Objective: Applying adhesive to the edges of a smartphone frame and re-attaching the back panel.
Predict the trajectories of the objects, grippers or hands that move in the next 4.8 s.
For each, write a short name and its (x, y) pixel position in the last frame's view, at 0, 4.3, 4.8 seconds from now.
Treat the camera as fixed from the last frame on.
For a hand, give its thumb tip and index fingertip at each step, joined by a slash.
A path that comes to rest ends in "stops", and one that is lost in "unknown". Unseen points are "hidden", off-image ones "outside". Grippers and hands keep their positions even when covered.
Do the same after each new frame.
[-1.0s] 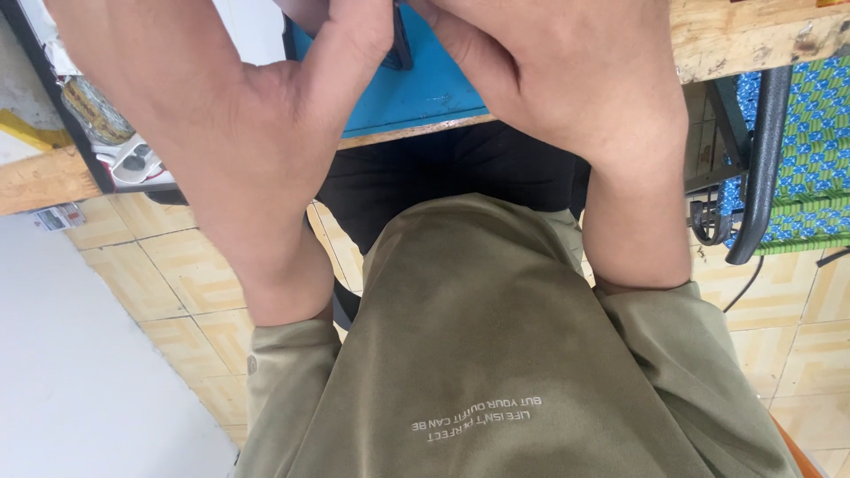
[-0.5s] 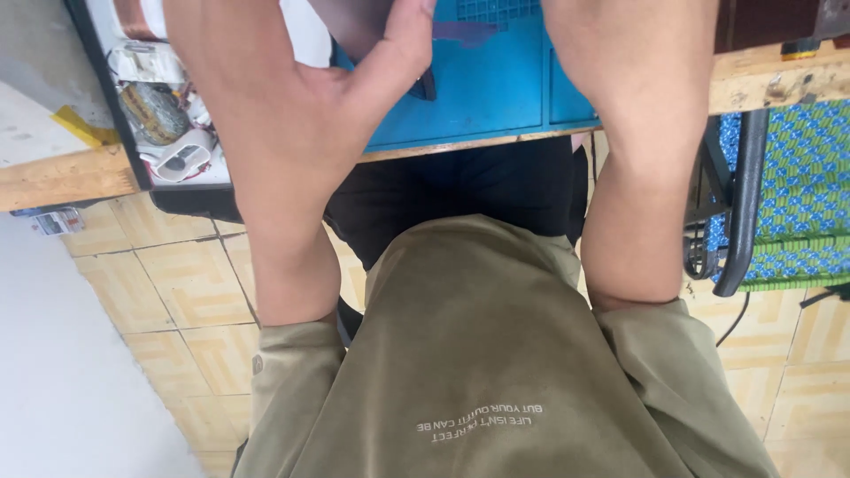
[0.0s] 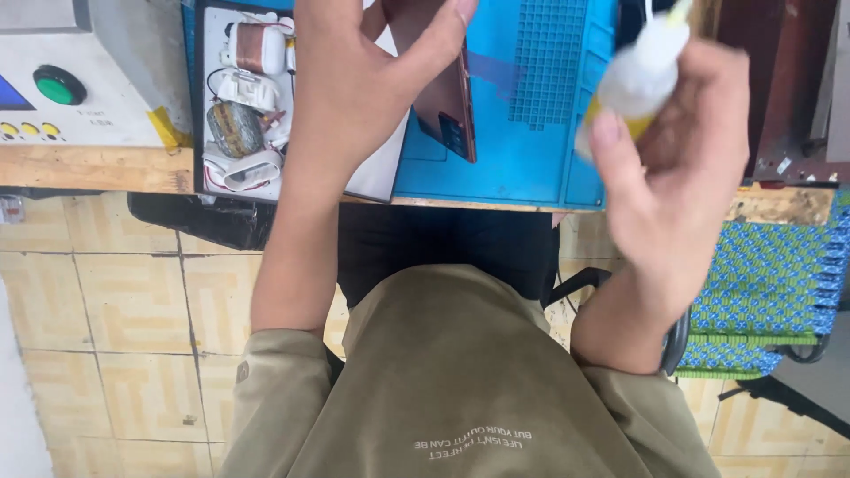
bronze smartphone: (436, 69) hidden (468, 86)
needle-tip squeeze bottle with yellow band: (632, 88) (527, 42) (527, 42)
thin translucent purple pry card: (494, 72) (469, 101) (473, 105)
right hand: (603, 110)/(654, 57) (474, 80)/(484, 86) (482, 88)/(488, 98)

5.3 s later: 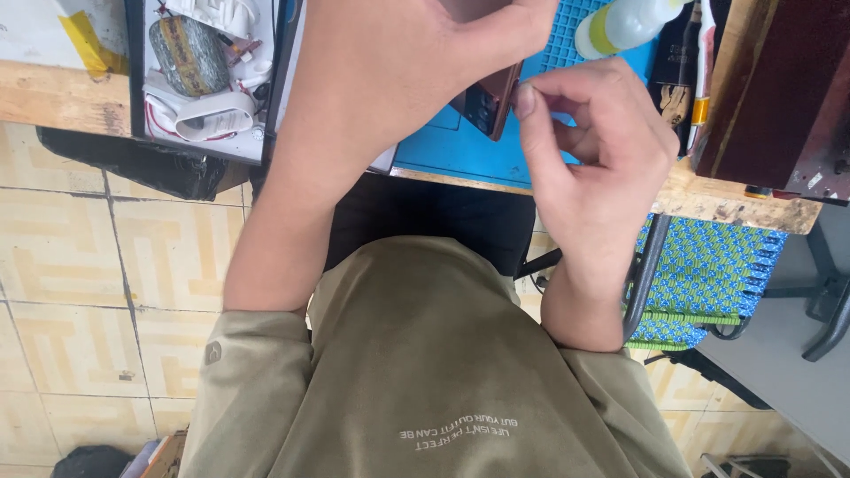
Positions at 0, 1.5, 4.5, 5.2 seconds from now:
bronze smartphone: (483, 50) hidden (607, 87) (556, 154)
thin translucent purple pry card: (518, 98) hidden hidden (702, 231)
right hand: (531, 82)/(529, 102) (558, 120)/(564, 114) outside/(720, 59) (617, 239)/(663, 230)

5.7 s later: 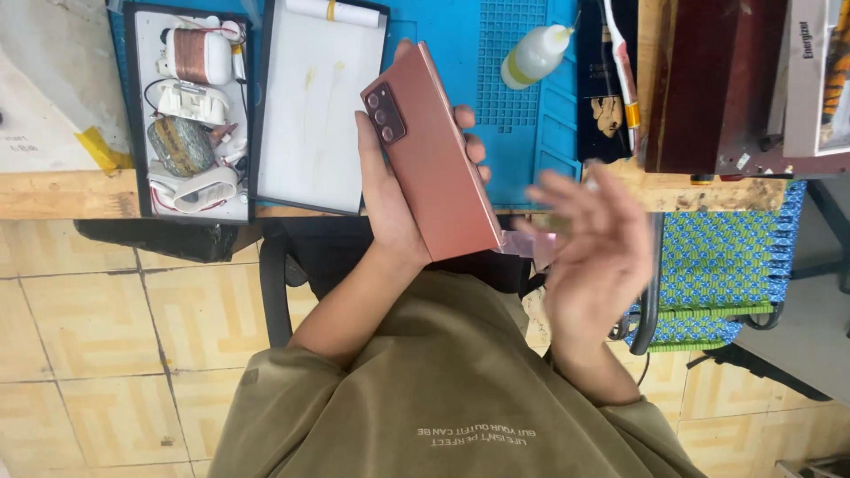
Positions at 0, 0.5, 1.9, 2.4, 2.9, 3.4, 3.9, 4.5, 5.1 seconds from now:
bronze smartphone: (433, 153) (424, 150) (426, 149) (427, 150) (432, 156) (435, 152) (442, 157) (428, 169) (425, 173)
needle-tip squeeze bottle with yellow band: (534, 57) (534, 57) (649, 217) (550, 75) (550, 75) (550, 75) (550, 75) (550, 75) (624, 196)
thin translucent purple pry card: (527, 246) (513, 244) (520, 237) (519, 246) (523, 220) (514, 186) (516, 173) (493, 183) (483, 183)
left hand: (362, 119)/(448, 98) (361, 115)/(438, 106) (362, 116)/(424, 78) (363, 113)/(389, 60) (367, 112)/(404, 62) (374, 104)/(415, 58) (385, 105)/(435, 65) (373, 116)/(410, 69) (368, 121)/(420, 86)
right hand: (614, 247)/(590, 169) (510, 90)/(563, 45) (615, 210)/(664, 165) (610, 140)/(627, 114) (512, 203)/(515, 215) (499, 173)/(505, 187) (496, 162)/(504, 174) (635, 95)/(640, 52) (589, 246)/(612, 184)

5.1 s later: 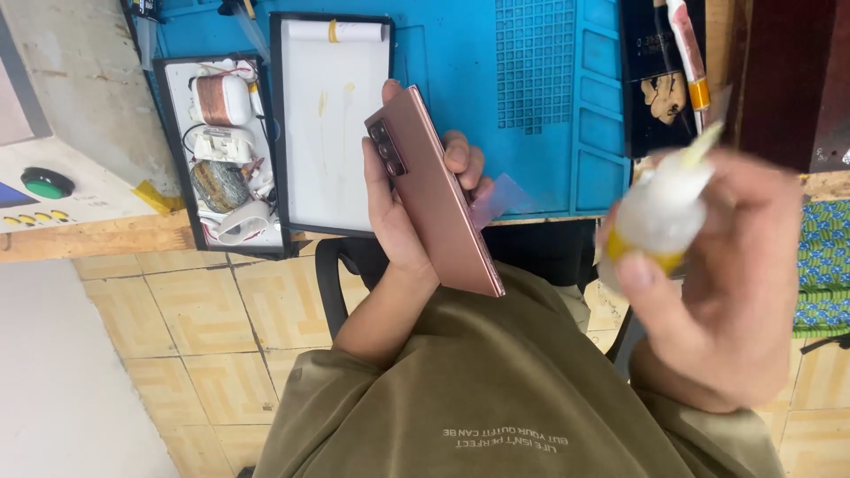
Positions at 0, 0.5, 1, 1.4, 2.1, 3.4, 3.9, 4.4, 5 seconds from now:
needle-tip squeeze bottle with yellow band: (653, 223) (536, 289) (531, 286) (526, 287) (583, 296) (543, 40) stops
thin translucent purple pry card: (499, 199) (504, 206) (505, 206) (501, 206) (501, 210) (508, 190) (511, 178) (515, 167) (515, 152)
left hand: (370, 146)/(419, 104) (372, 145)/(401, 89) (373, 141)/(403, 85) (378, 138)/(405, 86) (373, 143)/(407, 92) (366, 135)/(418, 97) (362, 136)/(415, 105) (364, 141)/(419, 110) (366, 142)/(423, 109)
right hand: (612, 280)/(642, 206) (539, 309)/(522, 245) (529, 304)/(515, 237) (520, 306)/(511, 233) (597, 334)/(633, 244) (493, 189)/(504, 191) (496, 175)/(508, 180) (500, 164)/(509, 170) (500, 150)/(510, 161)

